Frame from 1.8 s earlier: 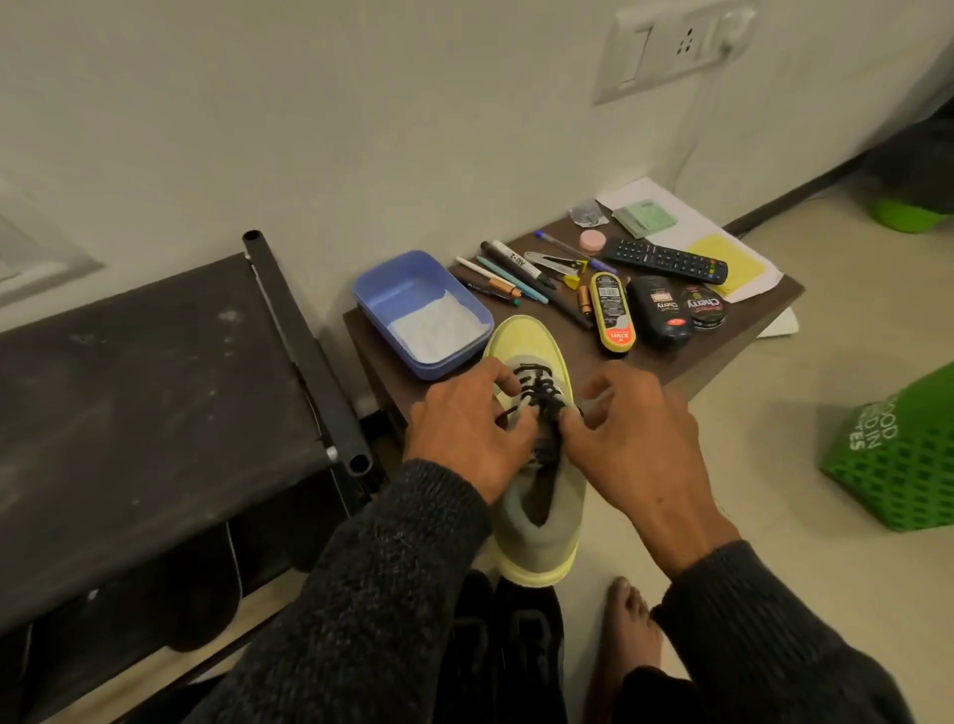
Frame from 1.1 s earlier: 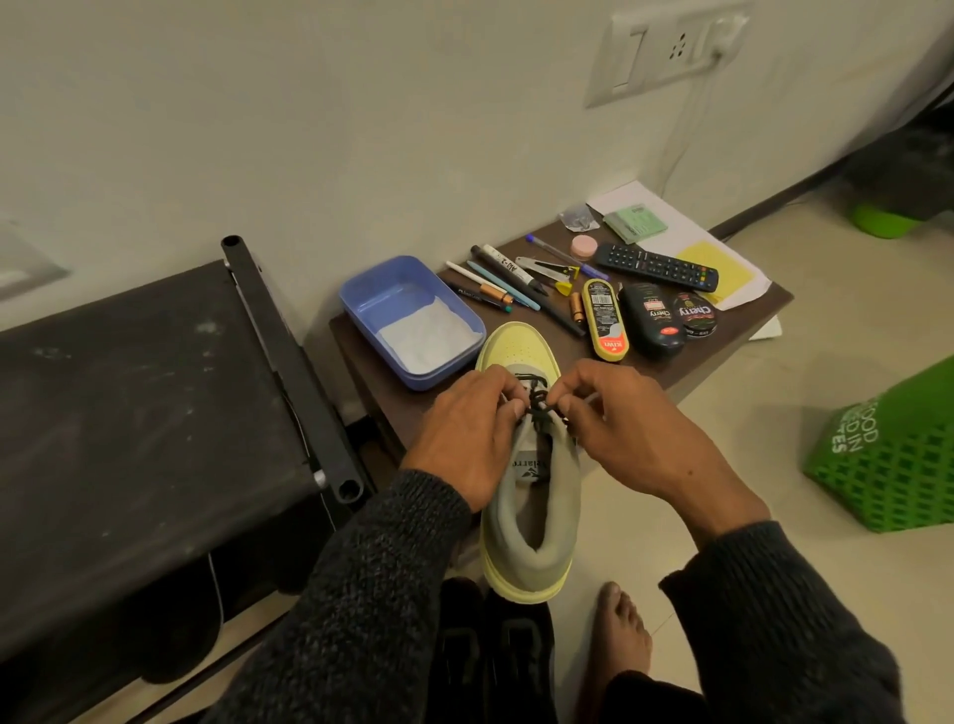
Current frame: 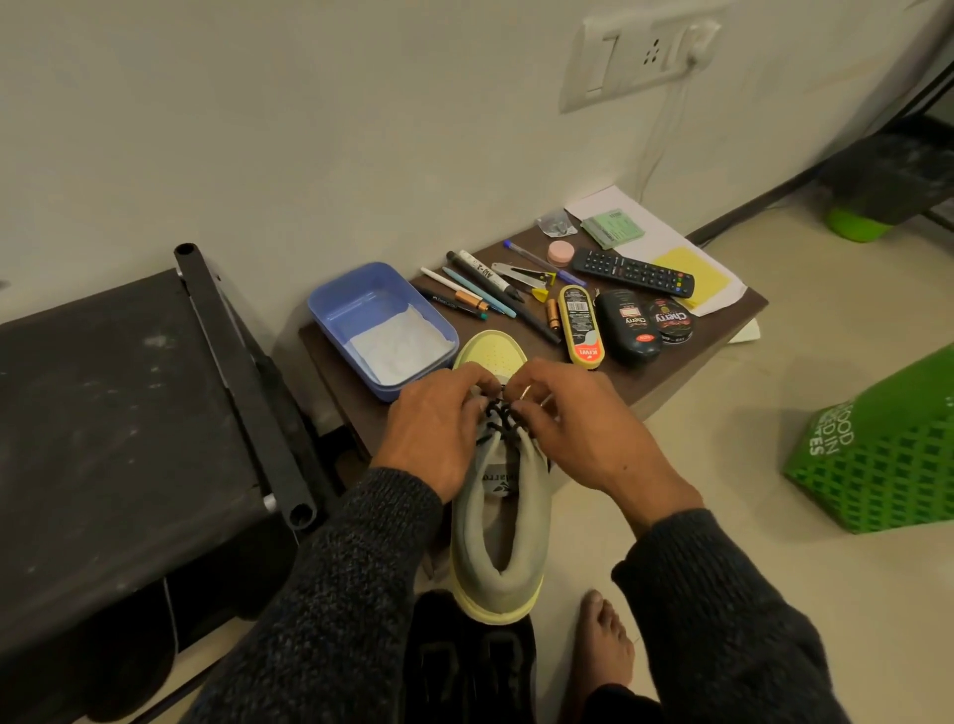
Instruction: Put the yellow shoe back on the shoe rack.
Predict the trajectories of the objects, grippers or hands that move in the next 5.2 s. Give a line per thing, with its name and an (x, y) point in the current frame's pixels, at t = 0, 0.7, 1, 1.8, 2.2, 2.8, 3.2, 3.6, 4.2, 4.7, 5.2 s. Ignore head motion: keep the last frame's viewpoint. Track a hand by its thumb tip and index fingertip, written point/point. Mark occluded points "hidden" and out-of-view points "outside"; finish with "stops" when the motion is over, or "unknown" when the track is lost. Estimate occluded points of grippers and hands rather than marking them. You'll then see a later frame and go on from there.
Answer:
yellow and grey sneaker with black laces: (498, 472) (498, 473) (499, 475) (508, 466) (503, 467) (496, 467) (499, 463) (503, 465) (509, 457) stops
left hand: (478, 392)/(498, 388) (481, 393)/(490, 400) (480, 388)/(483, 395) (498, 435)/(470, 451) (503, 435)/(472, 453) (491, 401)/(491, 407) (492, 392)/(497, 397) (480, 388)/(480, 401) (484, 382)/(483, 390) (450, 386)/(466, 386) (439, 377)/(453, 378)
right hand: (518, 401)/(506, 395) (514, 391)/(506, 385) (521, 382)/(516, 388) (513, 476)/(502, 443) (506, 455)/(514, 438) (522, 457)/(524, 430) (536, 416)/(539, 413) (530, 401)/(545, 395) (533, 399)/(540, 378) (585, 409)/(598, 397) (601, 394)/(618, 386)

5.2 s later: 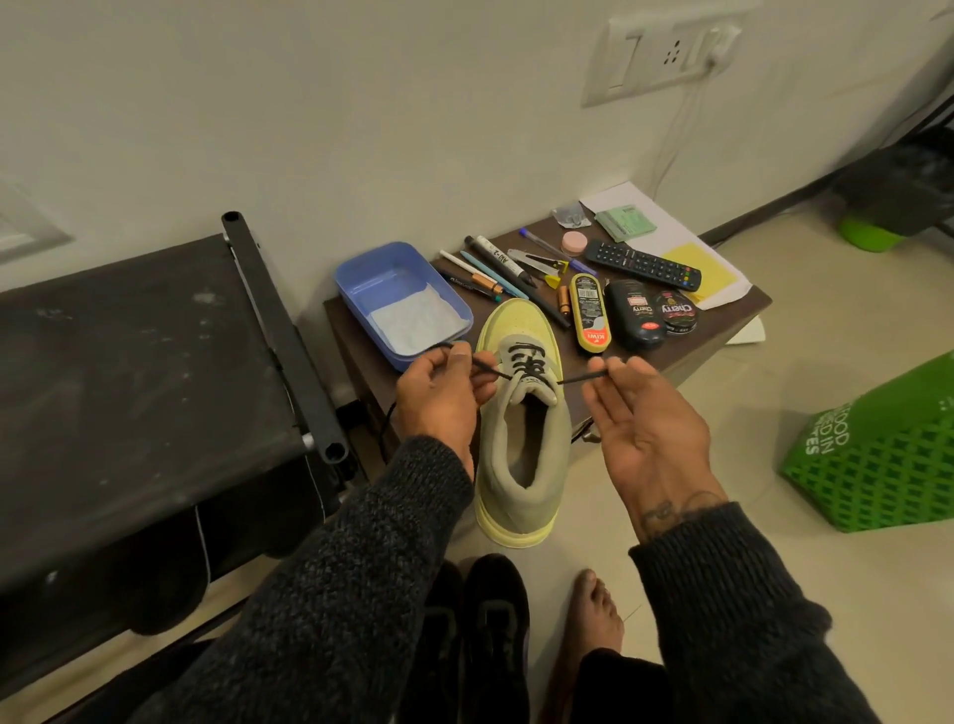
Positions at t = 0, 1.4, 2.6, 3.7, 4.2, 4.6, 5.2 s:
yellow and grey sneaker with black laces: (523, 421) (526, 569) (510, 478) (515, 473) (507, 461) (497, 417) (494, 424)

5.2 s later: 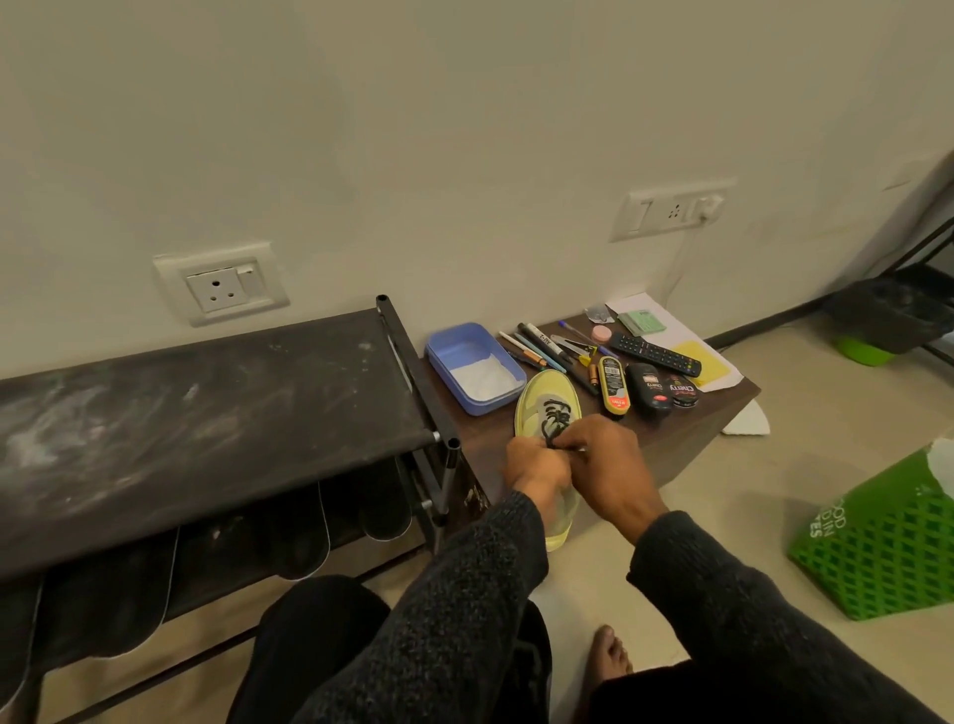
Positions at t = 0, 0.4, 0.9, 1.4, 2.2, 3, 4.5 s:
yellow and grey sneaker with black laces: (549, 445) (545, 451) (549, 439) (555, 427) (557, 427) (547, 430) (534, 645)
left hand: (561, 466)/(562, 455) (543, 443)/(533, 432) (557, 447)/(548, 415) (560, 429)/(549, 405) (550, 461)/(548, 413) (552, 452)/(542, 412) (517, 436)/(543, 457)
right hand: (561, 452)/(550, 448) (559, 444)/(562, 449) (563, 431)/(583, 399) (562, 448)/(579, 425) (566, 445)/(596, 429) (551, 461)/(591, 423) (516, 497)/(553, 507)

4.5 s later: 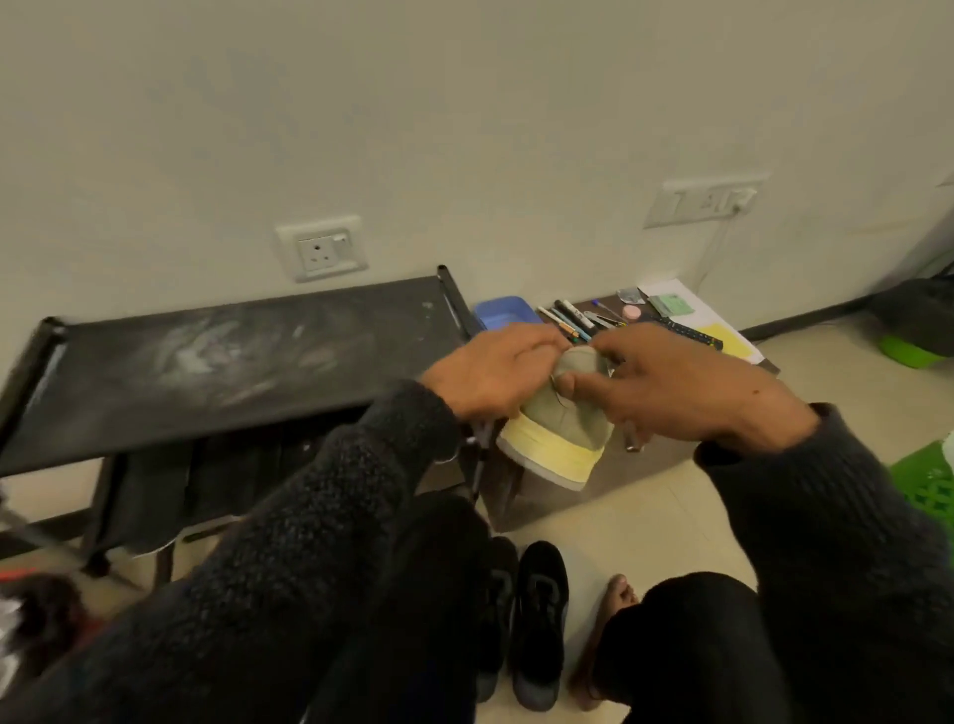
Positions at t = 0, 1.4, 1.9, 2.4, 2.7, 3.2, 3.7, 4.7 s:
yellow and grey sneaker with black laces: (562, 415) outside outside outside outside outside outside hidden
yellow and grey sneaker with black laces: hidden outside outside outside outside outside outside (476, 691)
left hand: (556, 344)/(573, 364) (251, 705)/(248, 694) outside outside outside outside outside (509, 508)/(477, 493)
right hand: (554, 375)/(577, 389) outside/(196, 690) outside outside outside outside outside (473, 500)/(497, 492)

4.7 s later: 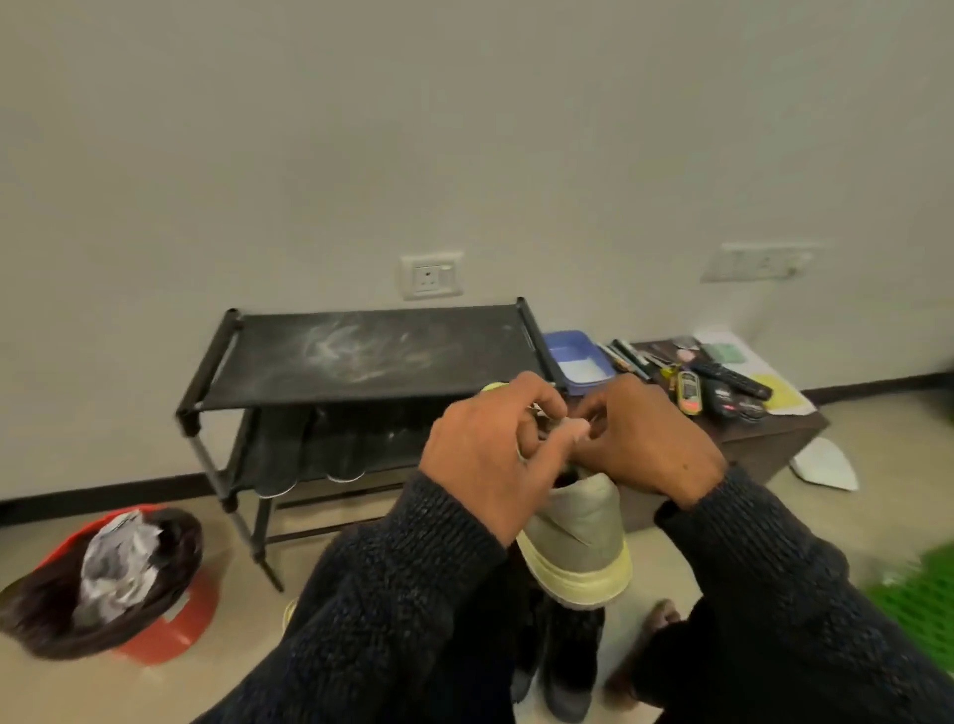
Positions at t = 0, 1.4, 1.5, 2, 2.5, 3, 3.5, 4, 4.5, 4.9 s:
yellow and grey sneaker with black laces: (563, 511) (644, 400) (647, 396) (647, 397) (632, 394) stops
left hand: (584, 424)/(562, 417) (637, 417)/(636, 399) (636, 416)/(635, 399) (636, 415)/(640, 397) (636, 406)/(627, 394) (623, 397)/(630, 400) (627, 400)/(630, 400) (625, 397)/(631, 394) (627, 402)/(635, 400) (628, 406)/(636, 398)
right hand: (549, 443)/(565, 445) (646, 409)/(649, 397) (665, 390)/(667, 384) (720, 364)/(709, 354) (697, 423)/(699, 437) (638, 408)/(629, 404) (642, 407)/(638, 406) (648, 401)/(637, 397) (641, 403)/(639, 404) (652, 407)/(646, 405)

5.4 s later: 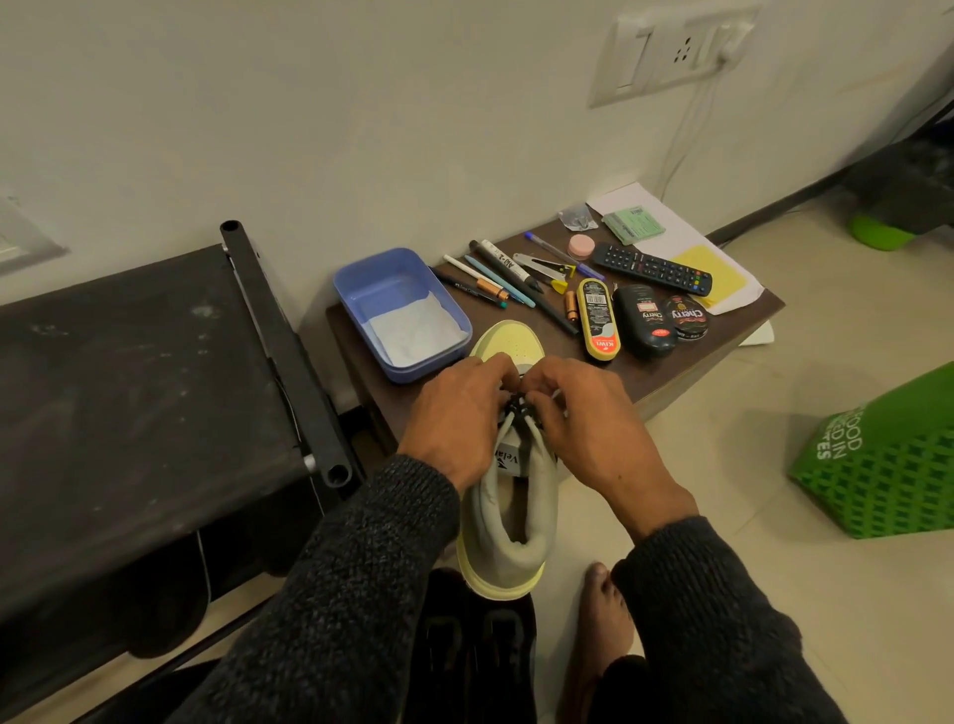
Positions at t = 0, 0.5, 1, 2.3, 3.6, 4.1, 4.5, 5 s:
yellow and grey sneaker with black laces: (508, 455) (508, 457) (508, 455) (514, 430) (535, 418) (527, 426) (531, 439) (545, 530)
left hand: (503, 392)/(516, 378) (501, 391)/(510, 386) (513, 420)/(516, 383) (518, 403)/(490, 375) (515, 349)/(521, 366) (466, 380)/(490, 377) (444, 290)/(477, 301) outside
right hand: (533, 393)/(522, 390) (531, 404)/(529, 397) (527, 424)/(520, 386) (530, 411)/(535, 388) (567, 372)/(582, 357) (590, 412)/(608, 399) (634, 319)/(661, 315) outside

